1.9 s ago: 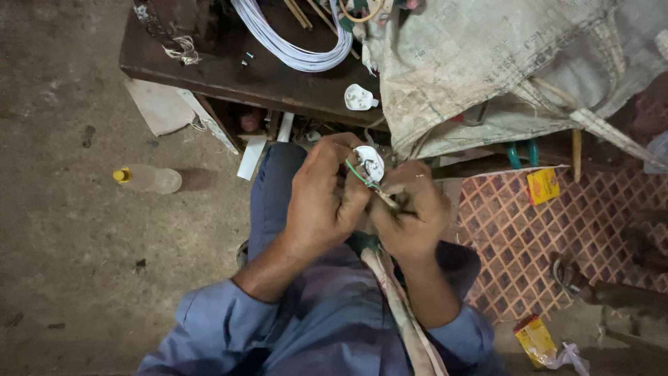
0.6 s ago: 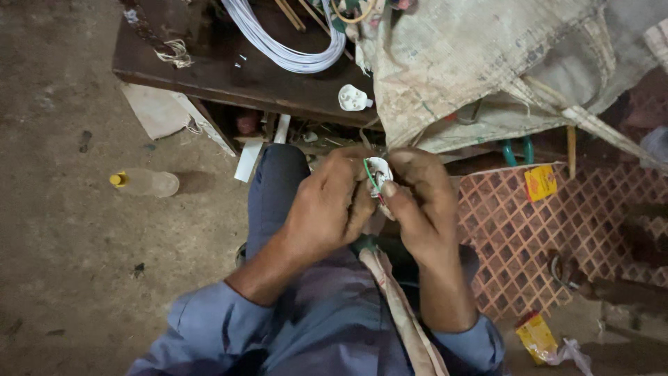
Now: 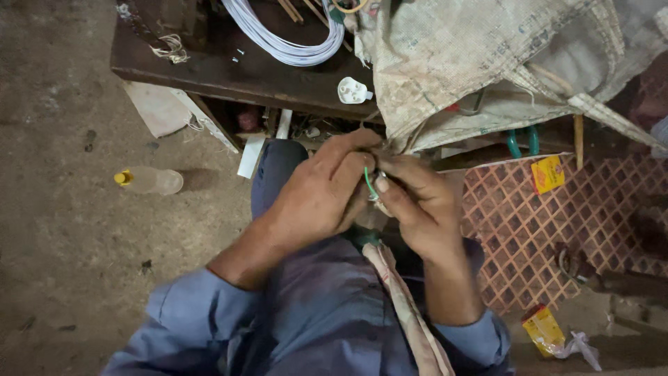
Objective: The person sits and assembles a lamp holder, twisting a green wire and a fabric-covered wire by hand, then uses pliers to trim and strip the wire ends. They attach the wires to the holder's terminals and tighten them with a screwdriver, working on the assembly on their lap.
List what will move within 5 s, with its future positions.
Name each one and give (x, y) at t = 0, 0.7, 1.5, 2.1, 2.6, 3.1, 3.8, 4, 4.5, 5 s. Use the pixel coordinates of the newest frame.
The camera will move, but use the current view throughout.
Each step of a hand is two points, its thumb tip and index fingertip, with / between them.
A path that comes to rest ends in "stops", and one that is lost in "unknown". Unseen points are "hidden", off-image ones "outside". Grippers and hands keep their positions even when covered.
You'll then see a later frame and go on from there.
white round holder with attached wires: (375, 184) (373, 178) (372, 180) (378, 183) (379, 186) (384, 177) (394, 175) (392, 177) stops
left hand: (369, 189)/(370, 161) (359, 185)/(357, 162) (352, 190)/(353, 195) (346, 198)/(347, 159) (366, 215)/(386, 183) (362, 192)/(355, 185) (369, 203)/(378, 175) (370, 200)/(376, 178) (366, 190)/(367, 173) (373, 190)/(373, 180)
right hand: (380, 184)/(376, 163) (386, 179)/(381, 161) (365, 200)/(374, 185) (369, 199)/(379, 191) (372, 208)/(379, 199) (375, 196)/(387, 184) (383, 194)/(393, 183) stops

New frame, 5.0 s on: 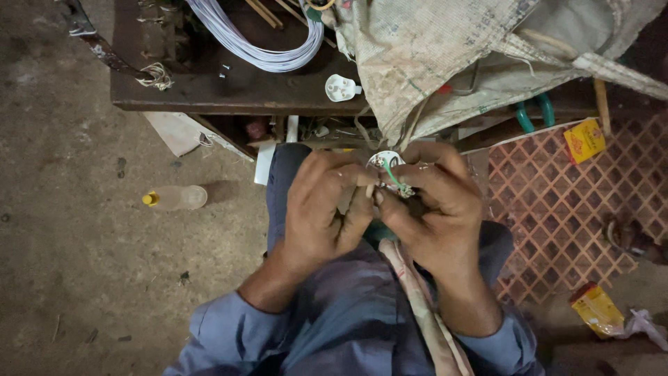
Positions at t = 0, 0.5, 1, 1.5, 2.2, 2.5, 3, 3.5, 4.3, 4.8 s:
white round holder with attached wires: (385, 168) (382, 174) (388, 167) (386, 169) (373, 180) (369, 180) (371, 180) (367, 183) (376, 177) (375, 174)
left hand: (370, 188)/(368, 177) (369, 186)/(362, 174) (348, 175)/(368, 165) (356, 195)/(372, 173) (359, 208)/(367, 192) (359, 208)/(365, 193) (365, 211)/(364, 193) (366, 212)/(357, 200) (342, 191)/(361, 174) (359, 186)/(358, 165)
right hand: (384, 192)/(392, 175) (376, 193)/(382, 177) (384, 192)/(391, 176) (378, 194)/(399, 173) (366, 209)/(390, 188) (366, 211)/(388, 188) (371, 216)/(389, 174) (369, 217)/(380, 178) (374, 203)/(404, 160) (367, 203)/(401, 161)

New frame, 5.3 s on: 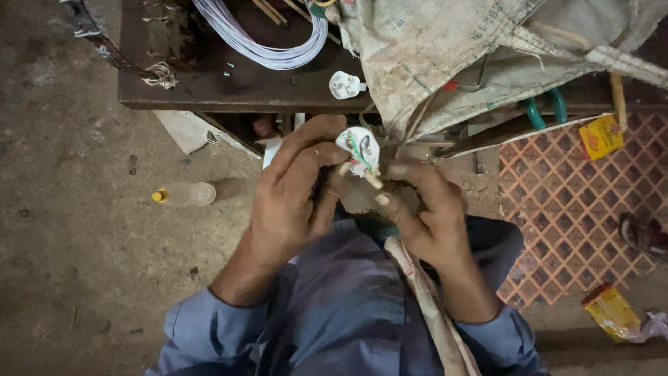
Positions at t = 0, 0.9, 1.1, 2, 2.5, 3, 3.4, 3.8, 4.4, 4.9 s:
white round holder with attached wires: (358, 149) (329, 150) (319, 145) (364, 177) (361, 178) (370, 176) (374, 173) (376, 176) (367, 182) (376, 175)
left hand: (346, 168)/(340, 154) (312, 169)/(313, 150) (313, 146)/(312, 133) (347, 199)/(350, 167) (348, 196)/(344, 170) (358, 200)/(354, 169) (364, 197)/(362, 165) (367, 197)/(362, 167) (361, 207)/(348, 175) (366, 202)/(357, 182)
right hand: (381, 194)/(393, 166) (340, 180)/(342, 171) (335, 179)/(343, 172) (370, 198)/(385, 191) (363, 198)/(381, 191) (373, 192)/(395, 195) (377, 188)/(402, 196) (381, 189)/(404, 197) (377, 204)/(396, 176) (376, 193)/(401, 169)

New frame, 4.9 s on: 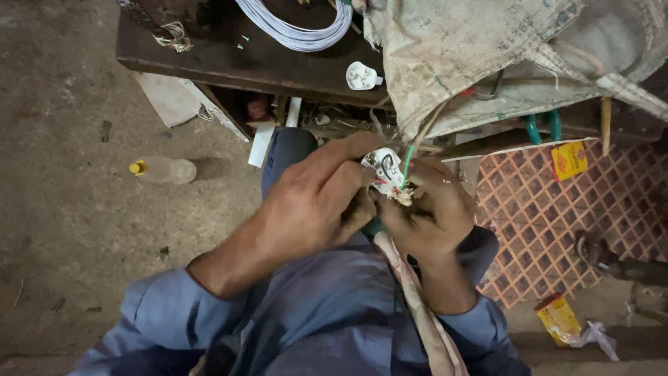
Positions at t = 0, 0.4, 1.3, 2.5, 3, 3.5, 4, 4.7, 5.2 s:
white round holder with attached wires: (384, 169) (381, 173) (370, 168) (369, 180) (372, 179) (381, 174) (377, 170) (398, 175) (408, 176)
left hand: (373, 195)/(370, 174) (369, 194)/(357, 174) (360, 186)/(354, 177) (360, 206)/(381, 195) (346, 198)/(369, 182) (367, 195)/(380, 158) (372, 198)/(385, 150) (387, 196)/(409, 151) (407, 180)/(429, 154)
right hand: (379, 187)/(409, 166) (382, 195)/(408, 167) (379, 197)/(399, 180) (381, 204)/(394, 188) (374, 204)/(381, 180) (385, 199)/(387, 183) (383, 200)/(395, 183) (398, 195)/(400, 179) (417, 190)/(422, 176)

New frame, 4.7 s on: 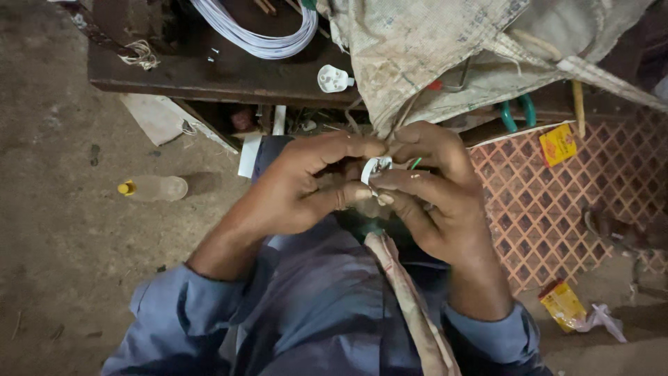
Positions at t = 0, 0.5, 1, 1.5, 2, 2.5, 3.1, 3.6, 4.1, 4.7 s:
white round holder with attached wires: (376, 172) (388, 173) (393, 169) (401, 167) (416, 165) (415, 167) (373, 133) (374, 142) (383, 147) (387, 159)
green-handled pliers: (517, 111) (517, 111) (517, 111) (517, 111) (517, 111) (517, 111) (517, 111) (467, 182) (427, 238) (404, 232)
left hand: (368, 194)/(384, 148) (387, 177)/(406, 150) (386, 195)/(412, 141) (388, 195)/(416, 138) (393, 199)/(421, 149) (402, 192)/(424, 149) (368, 162)/(377, 113) (369, 168)/(374, 125) (378, 176)/(387, 136) (370, 178)/(391, 149)
right hand: (379, 192)/(377, 176) (398, 186)/(401, 172) (403, 177)/(406, 175) (415, 174)/(423, 167) (429, 179)/(437, 163) (426, 177)/(430, 172) (496, 116)/(520, 111) (502, 108)/(524, 92) (417, 260)/(407, 246) (390, 260)/(376, 248)

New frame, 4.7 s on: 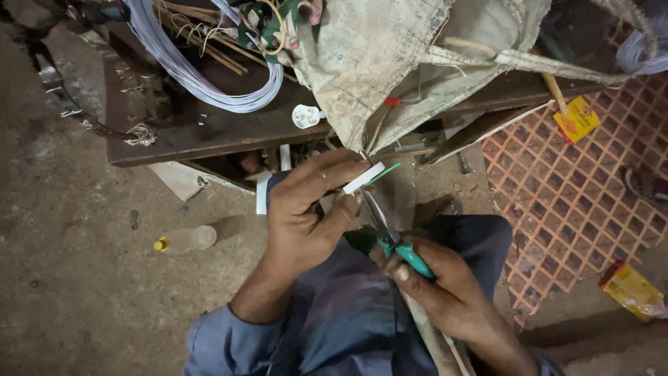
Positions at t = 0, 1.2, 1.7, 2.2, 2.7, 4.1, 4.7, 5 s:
white round holder with attached wires: (363, 178) (355, 174) (359, 178) (362, 180) (360, 173) (360, 173) (371, 184) (378, 191)
green-handled pliers: (395, 242) (393, 243) (391, 241) (401, 241) (419, 211) (409, 219) (414, 229) (423, 232)
left hand: (354, 198)/(363, 168) (354, 198)/(351, 167) (348, 195)/(357, 172) (358, 198)/(359, 173) (361, 201)/(355, 160) (355, 199)/(358, 161) (369, 209)/(370, 183) (378, 216)/(375, 190)
right hand: (394, 272)/(382, 262) (391, 271)/(379, 260) (388, 267)/(386, 272) (397, 267)/(389, 267) (417, 237)/(428, 218) (406, 239)/(420, 221) (407, 247)/(428, 245) (412, 247)/(423, 244)

